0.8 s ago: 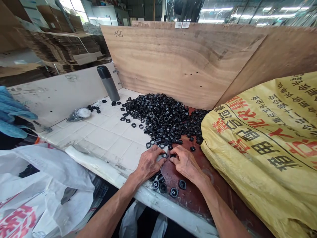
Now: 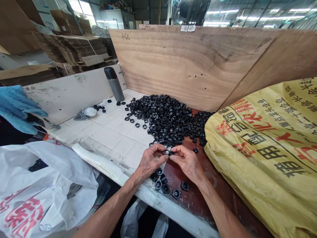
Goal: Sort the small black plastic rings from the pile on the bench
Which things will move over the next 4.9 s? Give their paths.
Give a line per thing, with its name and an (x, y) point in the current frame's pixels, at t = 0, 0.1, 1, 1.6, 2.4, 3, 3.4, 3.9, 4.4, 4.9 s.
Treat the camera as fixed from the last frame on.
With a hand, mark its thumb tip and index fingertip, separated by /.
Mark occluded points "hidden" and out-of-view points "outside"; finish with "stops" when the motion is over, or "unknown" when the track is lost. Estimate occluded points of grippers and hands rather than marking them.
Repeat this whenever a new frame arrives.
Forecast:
small black plastic ring: (167, 153) (168, 153) (169, 153) (169, 154) (168, 152) (170, 152) (170, 151) (169, 153) (171, 159) hidden
left hand: (169, 155)/(166, 152) (168, 156)/(166, 152) (170, 156)/(169, 151) (169, 156)/(169, 151) (169, 155)/(169, 150) (169, 155)/(169, 150) (169, 155)/(170, 151) (168, 154)/(170, 152) (169, 159)/(173, 157) (166, 152)/(166, 150)
right hand: (171, 156)/(171, 152) (171, 155)/(171, 152) (171, 153)/(171, 152) (173, 154)/(169, 152) (172, 153)/(175, 161) (171, 154)/(171, 154) (174, 155)/(172, 155) (171, 152)/(171, 157) (172, 155)/(173, 159) (195, 155)/(191, 152)

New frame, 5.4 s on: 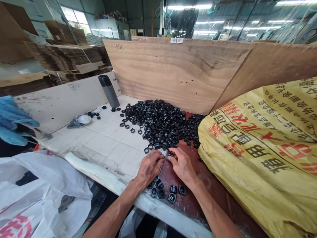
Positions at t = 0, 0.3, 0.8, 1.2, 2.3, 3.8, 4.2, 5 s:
left hand: (162, 159)/(164, 160) (164, 158)/(162, 151) (164, 160)/(165, 154) (164, 160)/(164, 155) (164, 160)/(164, 154) (164, 161)/(163, 154) stops
right hand: (170, 157)/(167, 153) (169, 157)/(165, 153) (167, 156)/(166, 157) (167, 158)/(163, 157) (168, 157)/(167, 150) (166, 158)/(165, 157) (166, 157)/(169, 167) (166, 158)/(165, 157)

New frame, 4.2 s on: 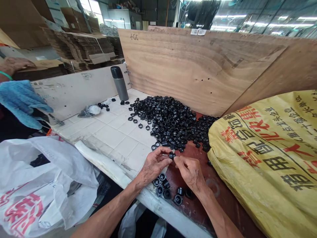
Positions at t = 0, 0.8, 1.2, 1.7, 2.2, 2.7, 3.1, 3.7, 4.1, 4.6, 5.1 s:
small black plastic ring: (172, 155) (172, 156) (174, 157) (171, 166) (175, 179) (177, 189) (175, 189) (169, 204) (161, 210) (157, 196) hidden
bunch of assembled black plastic caps: (165, 188) (165, 188) (165, 188) (165, 188) (165, 188) (165, 188) (165, 188) (165, 188) (165, 188) (165, 188) (169, 197)
left hand: (173, 160)/(171, 153) (174, 162)/(170, 153) (174, 163)/(171, 153) (169, 170)/(171, 162) (176, 188)/(174, 174) (174, 194)/(175, 182) (171, 197)/(173, 186) (167, 212)/(167, 197) (157, 218)/(159, 206) (153, 203)/(159, 194) (161, 196)/(173, 178)
right hand: (176, 157)/(178, 168) (175, 158)/(174, 157) (175, 159)/(175, 158) (173, 161)/(175, 169) (179, 185)/(179, 182) (181, 189)/(181, 189) (176, 194)/(176, 193) (172, 212)/(173, 207) (164, 213)/(163, 214) (188, 222)/(189, 221) (172, 206)/(182, 182)

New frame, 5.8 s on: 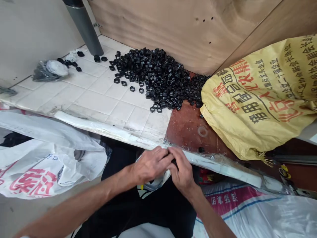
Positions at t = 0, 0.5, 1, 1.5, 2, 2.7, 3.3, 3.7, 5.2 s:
handful of black plastic rings: (161, 104) (161, 104) (161, 104) (164, 100) (167, 109) (166, 109) (166, 106) stops
right hand: (169, 161)/(168, 149) (166, 166)/(167, 157) (198, 127)/(203, 123) (179, 105)/(184, 98) (175, 109)/(174, 101) (172, 119)/(171, 118) (175, 120)/(172, 118) (176, 122)/(175, 119) (171, 118)/(170, 116)

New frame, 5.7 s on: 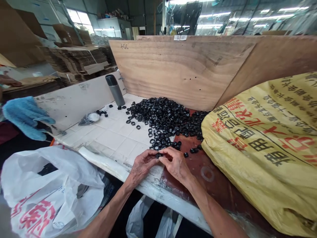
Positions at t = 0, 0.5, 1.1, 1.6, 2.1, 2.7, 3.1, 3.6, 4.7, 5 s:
small black plastic ring: (158, 155) (160, 153) (160, 155) (159, 153) (158, 155) (158, 154) (158, 156) (158, 154) (163, 173) (164, 178)
left hand: (159, 159)/(158, 154) (158, 159)/(158, 154) (159, 160)/(160, 155) (158, 159)/(159, 154) (157, 158)/(157, 153) (157, 158)/(157, 153) (157, 158)/(158, 153) (157, 158)/(158, 153) (164, 176)/(165, 174) (165, 158)/(165, 155)
right hand: (162, 157)/(159, 153) (161, 155)/(161, 158) (162, 154)/(161, 157) (162, 154)/(160, 155) (161, 154)/(162, 163) (160, 157)/(161, 159) (161, 155)/(161, 160) (160, 156)/(159, 156) (181, 155)/(183, 154) (180, 160)/(179, 161)

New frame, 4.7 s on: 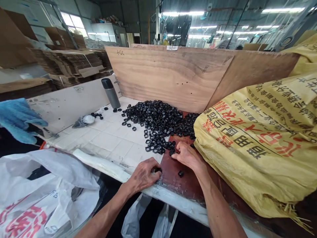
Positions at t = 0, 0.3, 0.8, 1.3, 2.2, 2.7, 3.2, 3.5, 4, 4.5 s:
small black plastic ring: hidden (155, 155) (158, 152) (158, 149) stops
left hand: (159, 173)/(160, 172) (160, 157)/(160, 154) (160, 153)/(159, 151) (158, 150)/(157, 145) (156, 150)/(156, 150) (158, 151)/(158, 145) stops
right hand: (174, 153)/(177, 152) (174, 158)/(173, 159) (164, 155)/(162, 153) (161, 152)/(161, 149) (159, 152)/(161, 149) (160, 148)/(159, 149) (162, 148)/(159, 149) (162, 147)/(160, 152) (159, 149)/(162, 155) (160, 149)/(162, 153)

